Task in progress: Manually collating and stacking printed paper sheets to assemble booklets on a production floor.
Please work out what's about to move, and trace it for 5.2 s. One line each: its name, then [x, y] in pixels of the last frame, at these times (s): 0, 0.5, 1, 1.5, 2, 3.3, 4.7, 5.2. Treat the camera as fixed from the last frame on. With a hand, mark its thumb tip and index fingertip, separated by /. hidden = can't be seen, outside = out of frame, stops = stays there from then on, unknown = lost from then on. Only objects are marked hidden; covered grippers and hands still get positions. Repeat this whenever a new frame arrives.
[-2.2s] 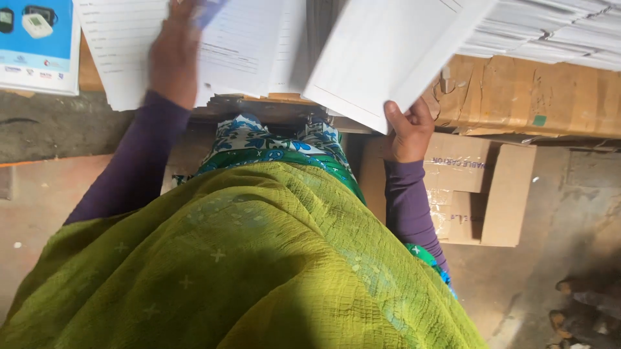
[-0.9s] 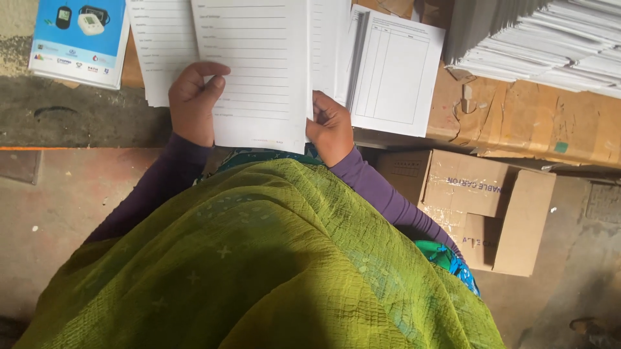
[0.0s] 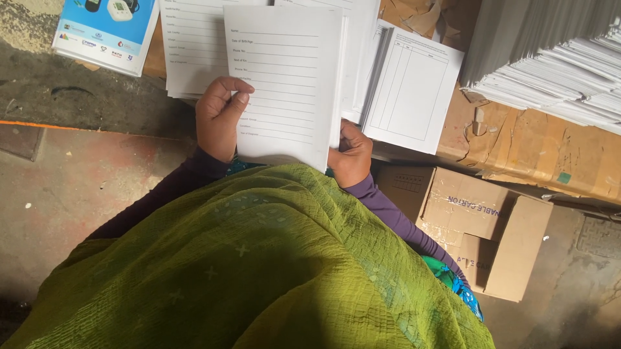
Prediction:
folded booklet pages with lined form: [283, 85] [279, 80] [228, 48] [247, 62] [247, 62] [247, 62] [247, 62] hidden
folded white sheets with printed table: [413, 90] [413, 90] [413, 90] [413, 90] [393, 111] [430, 102] [453, 95] [345, 65]
folded booklet pages with lined form: hidden hidden [315, 57] [315, 57] [315, 57] [315, 57] [301, 65] [206, 33]
left hand: [242, 89]/[249, 89] [246, 91]/[253, 93] [184, 17]/outside [234, 41]/[234, 30] [384, 119]/[375, 109] [352, 128]/[362, 79] [305, 88]/[304, 48] [227, 84]/[220, 68]
right hand: [311, 140]/[320, 127] [310, 137]/[316, 124] [365, 111]/[383, 87] [360, 136]/[401, 108] [367, 170]/[378, 138] [418, 145]/[429, 163] [426, 146]/[439, 133] [367, 116]/[376, 99]

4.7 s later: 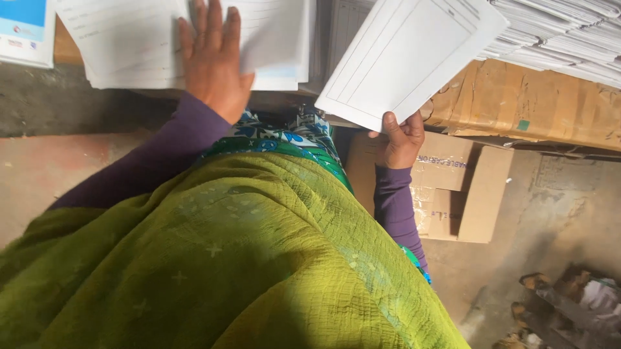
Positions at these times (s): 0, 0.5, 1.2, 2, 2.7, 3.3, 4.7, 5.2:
folded white sheets with printed table: [409, 53] [293, 29] [271, 33] hidden hidden hidden hidden hidden
folded booklet pages with lined form: [238, 34] [120, 1] [132, 6] [221, 30] [150, 30] stops
folded white sheets with printed table: [377, 51] [377, 51] [377, 51] [377, 51] [377, 51] [369, 57] [384, 104] [367, 135]
left hand: [247, 61]/[237, 12] [161, 62]/[149, 44] [204, 90]/[199, 52] [181, 48]/[178, 26] [222, 40]/[233, 28] [343, 102]/[332, 109] [299, 100]/[297, 97] [288, 98]/[295, 106]
right hand: [386, 113]/[398, 98] [319, 87]/[327, 67] [299, 95]/[305, 73] [274, 102]/[274, 72] [357, 94]/[368, 78] [359, 114]/[355, 105] [368, 109]/[375, 101] [391, 134]/[365, 105]

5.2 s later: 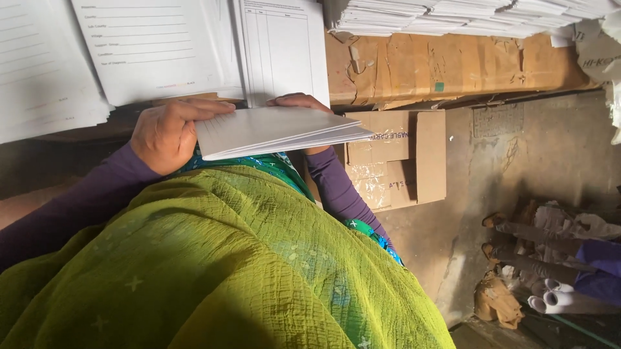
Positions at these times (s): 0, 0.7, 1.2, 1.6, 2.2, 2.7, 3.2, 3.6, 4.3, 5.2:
folded white sheets with printed table: [277, 131] [360, 59] [340, 49] [274, 38] [177, 45] hidden hidden hidden hidden hidden
folded booklet pages with lined form: [146, 44] [146, 44] [150, 47] [17, 32] [4, 41] [65, 54] [32, 66] [25, 77] stops
folded white sheets with printed table: [283, 48] [283, 48] [283, 48] [283, 48] [283, 48] [283, 48] [283, 48] [224, 90] [272, 136] [345, 46]
left hand: [196, 112]/[206, 118] [209, 86]/[220, 68] [187, 82]/[146, 15] [50, 82]/[35, 57] [98, 124]/[65, 99] [4, 70]/outside outside [227, 95]/[236, 88] [230, 134]/[247, 123] [209, 91]/[214, 57]
right hand: [310, 124]/[282, 102] [330, 106]/[337, 99] [320, 105]/[327, 97] [285, 97]/[296, 69] [217, 108]/[226, 67] [202, 111]/[198, 78] [276, 113]/[271, 87] [242, 160]/[232, 138] [308, 124]/[284, 102] [331, 102]/[343, 88]

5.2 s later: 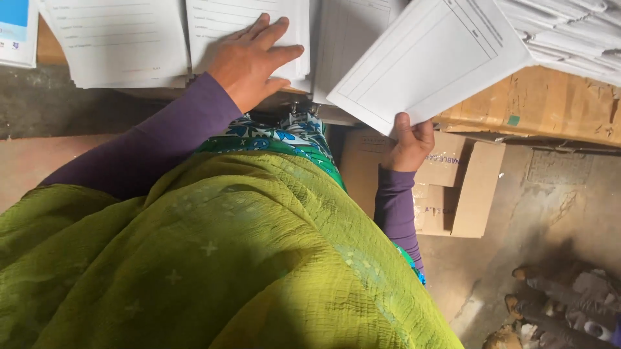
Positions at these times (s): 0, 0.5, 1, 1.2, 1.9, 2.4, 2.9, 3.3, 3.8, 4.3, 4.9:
folded white sheets with printed table: [432, 60] [411, 60] [404, 59] [404, 62] [301, 35] [270, 36] hidden hidden hidden hidden hidden
folded booklet pages with lined form: [238, 24] [238, 24] [241, 32] [243, 33] outside [116, 2] [228, 51] [120, 25] [131, 35] stops
folded white sheets with printed table: [349, 34] [349, 34] [349, 34] [349, 34] [349, 34] [349, 34] [349, 34] [349, 34] [349, 34] [372, 49] [363, 43]
left hand: [284, 81]/[298, 49] [287, 81]/[291, 64] [287, 74]/[295, 69] [280, 66]/[292, 57] [160, 56]/[159, 36] [176, 69]/[167, 58] [186, 55]/[182, 34] [75, 10]/outside [240, 57]/[252, 52] [317, 93]/[328, 87] [323, 82]/[329, 70]
right hand: [400, 115]/[416, 102] [389, 113]/[404, 101] [384, 112]/[402, 98] [383, 114]/[400, 99] [322, 88]/[355, 64] [297, 90]/[305, 70] [271, 109]/[268, 78] [304, 102]/[326, 69] [317, 97]/[333, 62] [329, 78]/[343, 58] [319, 79]/[337, 66]

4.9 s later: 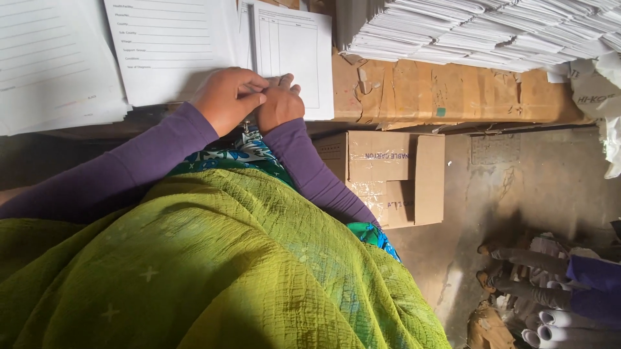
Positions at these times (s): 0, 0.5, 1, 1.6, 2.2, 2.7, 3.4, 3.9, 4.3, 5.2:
folded white sheets with printed table: [294, 58] [282, 53] [325, 69] [318, 127] [351, 57] [343, 65] [252, 54] [221, 54] [224, 56] hidden
folded booklet pages with lined form: [170, 44] [170, 44] [170, 44] [170, 44] [170, 44] [170, 59] [47, 39] [39, 37] [70, 43] [61, 70]
left hand: [263, 96]/[266, 85] [275, 79]/[261, 54] [271, 95]/[268, 91] [219, 123]/[238, 115] [225, 103]/[235, 70] [220, 91]/[227, 80] [92, 99]/[80, 72] [134, 108]/[97, 92] [136, 125]/[114, 93] outside
right hand: [262, 95]/[277, 82] [280, 91]/[287, 76] [322, 106]/[365, 82] [319, 123]/[295, 102] [333, 105]/[347, 90] [329, 108]/[344, 93] [272, 112]/[275, 97] [257, 111]/[257, 93] [259, 113]/[258, 96] [263, 110]/[279, 82]

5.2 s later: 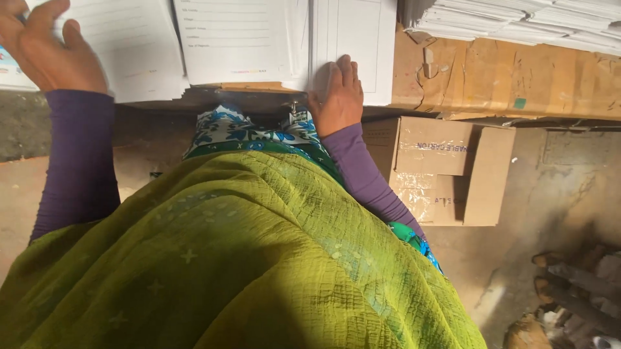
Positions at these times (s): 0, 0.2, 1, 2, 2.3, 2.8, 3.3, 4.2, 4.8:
folded booklet pages with lined form: [126, 44] [125, 44] [106, 50] [106, 50] [106, 50] [106, 50] [106, 50] hidden hidden
folded white sheets with printed table: [353, 47] [353, 47] [336, 57] [407, 40] [421, 42] [407, 41] [388, 37] [269, 31] hidden
folded booklet pages with lined form: [233, 34] [233, 34] [233, 34] [233, 34] [233, 34] [234, 34] [222, 25] [126, 18] [236, 48]
left hand: [68, 24]/[66, 3] [75, 19]/outside [309, 86]/[281, 103] [283, 87]/[287, 43] [278, 73]/[294, 59] [266, 66]/[253, 7] [217, 49]/[216, 13] [128, 67]/[153, 39] [201, 60]/[196, 41]
right hand: [313, 91]/[334, 61] [315, 95]/[337, 63] [346, 104]/[383, 76] [386, 98]/[398, 92] [392, 97]/[411, 81] [385, 98]/[403, 79] [375, 96]/[389, 75] [295, 88]/[312, 59] [285, 102]/[285, 70]

